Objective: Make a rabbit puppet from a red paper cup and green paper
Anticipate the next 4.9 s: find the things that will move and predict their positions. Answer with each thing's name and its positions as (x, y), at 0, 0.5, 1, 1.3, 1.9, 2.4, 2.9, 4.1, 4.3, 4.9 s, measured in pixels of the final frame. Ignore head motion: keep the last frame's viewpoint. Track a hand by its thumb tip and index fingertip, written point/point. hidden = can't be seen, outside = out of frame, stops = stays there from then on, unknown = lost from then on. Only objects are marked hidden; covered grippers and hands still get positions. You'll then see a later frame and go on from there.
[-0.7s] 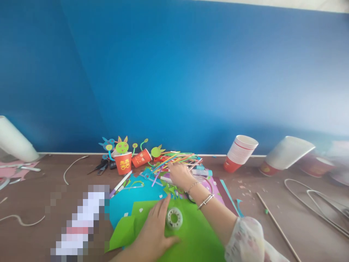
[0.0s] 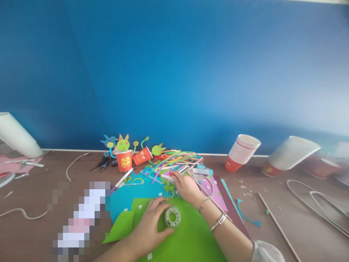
white marker with red end: (179, 175) (188, 172) (193, 177) (193, 174) (183, 181) (190, 185) (178, 191) (167, 191) (163, 195) (161, 197)
red marker cap: (172, 173) (178, 171) (184, 168) (179, 171) (173, 184) stops
left hand: (169, 233)/(172, 207) (173, 230)/(175, 208) (172, 227)/(173, 207) (171, 229)/(172, 206) (168, 233)/(174, 210) (178, 251)/(178, 219) (186, 248)/(181, 220) (187, 247)/(182, 223) stops
right hand: (174, 176)/(171, 175) (186, 175)/(181, 164) (188, 177)/(187, 165) (185, 174)/(183, 170) (185, 172)/(185, 178) (179, 179)/(180, 189) (167, 195)/(172, 196) (161, 193)/(169, 197) (159, 197)/(166, 201) (158, 200)/(164, 204)

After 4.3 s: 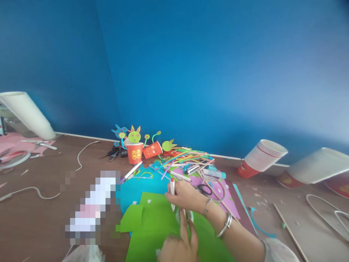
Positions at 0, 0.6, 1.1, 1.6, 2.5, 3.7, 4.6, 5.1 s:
white marker with red end: (173, 193) (170, 194) (172, 192) (178, 188) (199, 198) (211, 231) outside (173, 254)
left hand: (194, 249)/(191, 222) (197, 249)/(191, 223) (199, 250)/(191, 223) (198, 251)/(190, 222) (192, 254)/(189, 222) (186, 247)/(188, 222) (177, 231)/(190, 222) (174, 218)/(185, 231)
right hand: (168, 194)/(176, 200) (168, 197)/(174, 202) (170, 194)/(176, 200) (174, 190)/(181, 195) (191, 193)/(197, 202) (202, 218)/(208, 229) (196, 255)/(194, 259) outside

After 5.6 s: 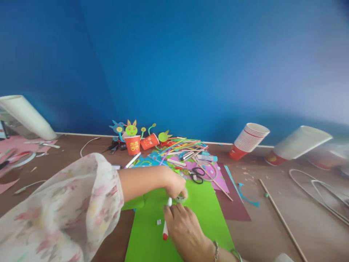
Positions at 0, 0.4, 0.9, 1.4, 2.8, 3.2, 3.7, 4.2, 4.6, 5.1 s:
small clear tape roll: (181, 195) (180, 196) (180, 195) (181, 195) (181, 194) (181, 194) (181, 195) (181, 194) (182, 194) (159, 187)
white marker with red end: (167, 220) (167, 217) (167, 215) (166, 216) (199, 214) (203, 206) (205, 198) (206, 195) (209, 190) (209, 191)
right hand: (174, 215)/(166, 213) (177, 211)/(168, 205) (176, 209)/(168, 205) (174, 211)/(168, 204) (195, 214)/(186, 214) (198, 208)/(192, 209) (200, 197)/(195, 204) (203, 193)/(197, 199) (206, 187)/(202, 191) (205, 186)/(196, 187)

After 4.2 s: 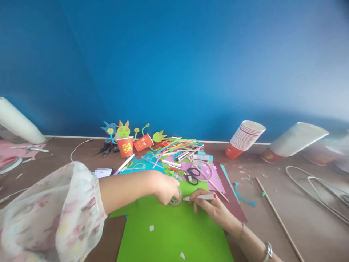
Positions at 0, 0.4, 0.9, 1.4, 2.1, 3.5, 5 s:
small clear tape roll: (174, 197) (179, 196) (154, 189) (148, 179) stops
white marker with red end: (201, 197) (204, 192) (204, 194) (189, 187) (185, 196) (185, 194) (185, 175)
left hand: (164, 199)/(178, 206) (180, 211)/(179, 192) (150, 193)/(155, 176) (161, 210)/(167, 209) (158, 215)/(165, 211) (159, 215)/(165, 212) (160, 212)/(165, 208)
right hand: (197, 196)/(191, 201) (201, 189)/(197, 194) (199, 188)/(190, 190) (180, 180)/(182, 185) (176, 194)/(180, 197) (176, 192)/(181, 195) (180, 171)/(174, 168)

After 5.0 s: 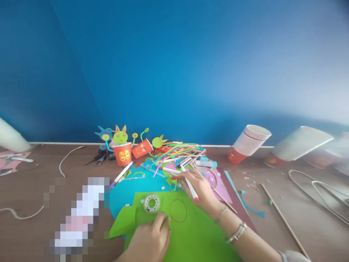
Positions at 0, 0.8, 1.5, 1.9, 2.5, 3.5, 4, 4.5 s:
small clear tape roll: (152, 204) (152, 204) (152, 204) (152, 204) (152, 204) (163, 206) (166, 219) (165, 219)
white marker with red end: (190, 186) (189, 183) (197, 187) (193, 186) (193, 190) (176, 176) (176, 177) (178, 180)
red marker cap: (176, 178) (180, 176) (168, 183) (168, 184) (172, 193) (165, 172) stops
left hand: (164, 230)/(169, 224) (152, 208)/(158, 188) (167, 177)/(168, 192) (167, 177)/(168, 190) (171, 189)/(170, 204) (159, 216)/(166, 197) (166, 235)/(168, 212) (165, 235)/(170, 207)
right hand: (184, 181)/(177, 178) (185, 179)/(179, 173) (186, 182)/(177, 176) (187, 179)/(184, 186) (184, 181)/(182, 192) (182, 181)/(175, 179) (182, 183)/(175, 179) (176, 201)/(173, 204)

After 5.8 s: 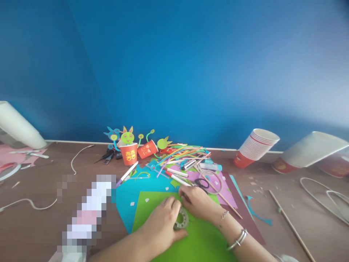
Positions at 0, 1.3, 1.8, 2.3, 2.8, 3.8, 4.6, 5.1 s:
white marker with red end: (182, 182) (182, 182) (181, 182) (180, 183) (183, 184) (192, 184) (188, 187) (200, 185)
red marker cap: (169, 174) (169, 174) (169, 173) (168, 178) hidden hidden (156, 186) (156, 186)
left hand: (184, 236)/(182, 212) (179, 232)/(181, 208) (181, 211)/(178, 197) (165, 185)/(172, 174) (169, 188)/(174, 187) (187, 231)/(178, 200) (184, 237)/(182, 213) (185, 239)/(180, 213)
right hand: (186, 197)/(182, 199) (186, 197)/(182, 200) (185, 183)/(184, 183) (184, 185)/(182, 182) (178, 184)/(178, 185) (187, 180)/(182, 180) (183, 185)/(179, 184) (195, 182)/(192, 182)

